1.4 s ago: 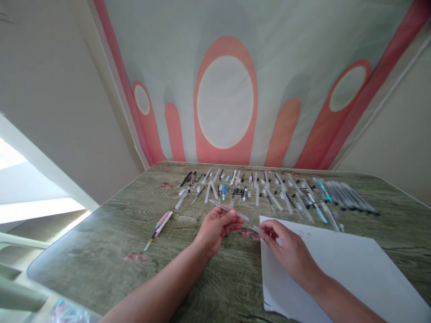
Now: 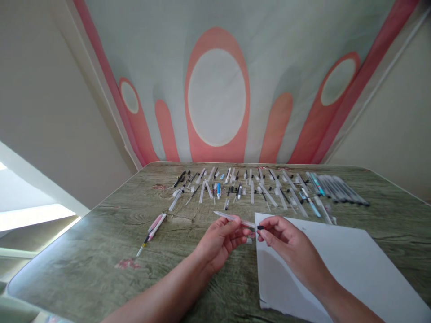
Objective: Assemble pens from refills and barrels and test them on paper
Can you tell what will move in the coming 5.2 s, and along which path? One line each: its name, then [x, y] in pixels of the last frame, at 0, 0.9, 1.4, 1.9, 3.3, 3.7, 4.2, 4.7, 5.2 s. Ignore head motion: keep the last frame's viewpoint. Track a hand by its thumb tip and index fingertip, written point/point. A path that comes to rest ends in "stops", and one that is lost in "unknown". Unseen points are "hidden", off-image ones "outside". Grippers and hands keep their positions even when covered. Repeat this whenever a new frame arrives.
right hand: [262, 231]/[261, 228] [263, 233]/[261, 230] [262, 235]/[261, 231] [262, 235]/[262, 232] [260, 238]/[259, 236] [262, 238]/[261, 240] [261, 238]/[260, 237] [261, 238]/[260, 243] [260, 239]/[260, 238]

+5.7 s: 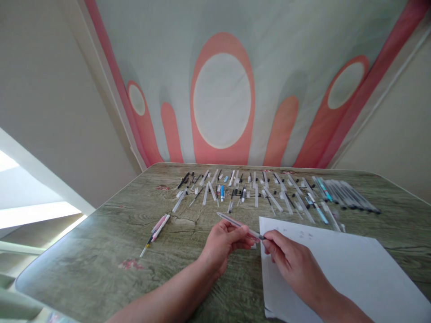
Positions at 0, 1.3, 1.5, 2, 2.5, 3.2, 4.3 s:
clear pen with black end: [240, 226] [242, 226] [241, 225] [243, 224] [243, 224] [242, 223] [279, 241]
left hand: [248, 227]/[246, 230] [243, 222]/[243, 226] [244, 222]/[243, 224] [241, 220]/[243, 225] [243, 221]/[244, 224] [243, 221]/[244, 222] [252, 229]/[258, 238]
right hand: [266, 244]/[264, 248] [267, 246]/[268, 252] [267, 242]/[272, 261] [268, 244]/[267, 249] [268, 242]/[273, 258] [268, 238]/[271, 257] [276, 246]/[265, 222]

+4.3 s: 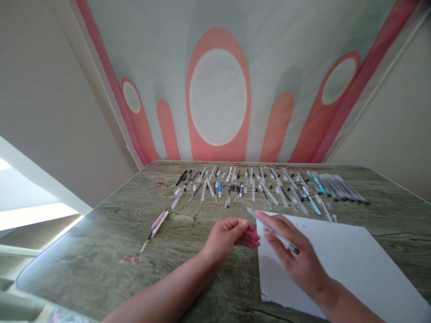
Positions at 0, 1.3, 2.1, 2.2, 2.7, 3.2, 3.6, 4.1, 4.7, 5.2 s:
clear pen with black end: [273, 231] [322, 227] [322, 229] [322, 228] [323, 228] [324, 229] [323, 229] [325, 228] [328, 229] [324, 207]
left hand: [248, 221]/[254, 230] [279, 292]/[290, 273] [281, 290]/[292, 274] unknown
right hand: [270, 235]/[260, 213] [299, 225]/[300, 228] [299, 227]/[300, 230] [299, 227]/[300, 230] [299, 226]/[299, 229] [299, 228]/[300, 231] [300, 228]/[300, 232] [300, 229]/[301, 232] [304, 222]/[299, 218] [316, 207]/[301, 200]

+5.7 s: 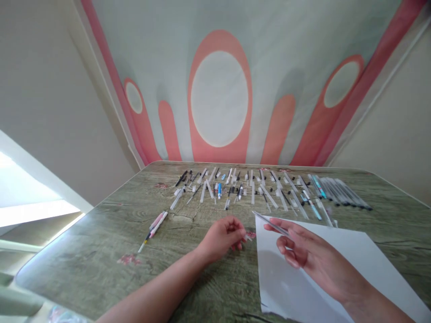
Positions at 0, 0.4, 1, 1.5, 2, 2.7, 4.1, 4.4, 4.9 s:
clear pen with black end: [277, 229] [278, 239] [278, 238] [280, 236] [280, 236] [276, 240] [270, 248] stops
left hand: [247, 233]/[244, 234] [250, 252]/[250, 249] [228, 207]/[228, 208] [225, 179]/[223, 176] unknown
right hand: [290, 231]/[275, 222] [279, 237]/[270, 234] [281, 235]/[276, 236] [282, 234]/[278, 235] [281, 233]/[277, 235] [281, 241]/[275, 239] [275, 253]/[269, 248] stops

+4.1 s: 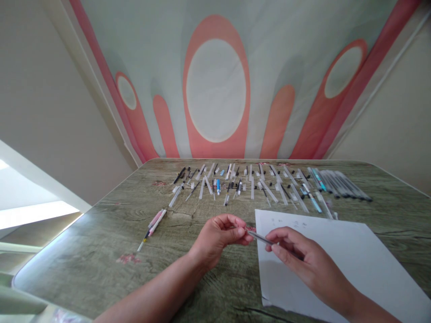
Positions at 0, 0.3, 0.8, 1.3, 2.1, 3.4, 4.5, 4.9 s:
clear pen with black end: [271, 243] [271, 243] [271, 242] [271, 243] [271, 244] [271, 244] [278, 231] [274, 236]
left hand: [247, 230]/[244, 228] [247, 231]/[243, 228] [247, 231]/[244, 229] [247, 230]/[243, 229] [246, 229]/[243, 229] [245, 230]/[248, 231] [247, 243]/[251, 235] [241, 228]/[246, 230]
right hand: [275, 248]/[269, 243] [274, 249]/[268, 243] [275, 248]/[267, 243] [275, 249]/[267, 244] [273, 249]/[267, 245] [273, 248]/[266, 242] [277, 236]/[273, 228] [277, 240]/[269, 235]

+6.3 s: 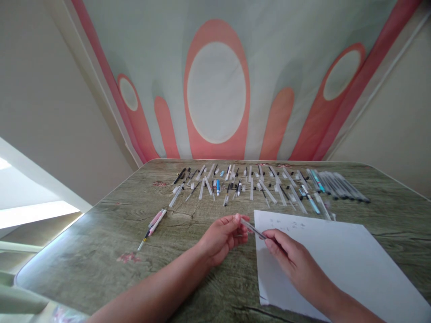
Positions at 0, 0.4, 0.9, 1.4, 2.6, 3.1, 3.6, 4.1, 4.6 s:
clear pen with black end: [264, 238] [269, 234] [269, 229] [280, 242] hidden hidden hidden [352, 188] [356, 189]
clear pen cap: [245, 223] [259, 198] [273, 214] hidden hidden hidden hidden [343, 177] hidden
left hand: [240, 215]/[248, 221] [256, 189]/[266, 205] [275, 206]/[276, 227] [286, 218]/[286, 227] unknown
right hand: [268, 243]/[262, 240] [272, 235]/[266, 229] [268, 237]/[265, 238] [269, 242]/[272, 249] unknown

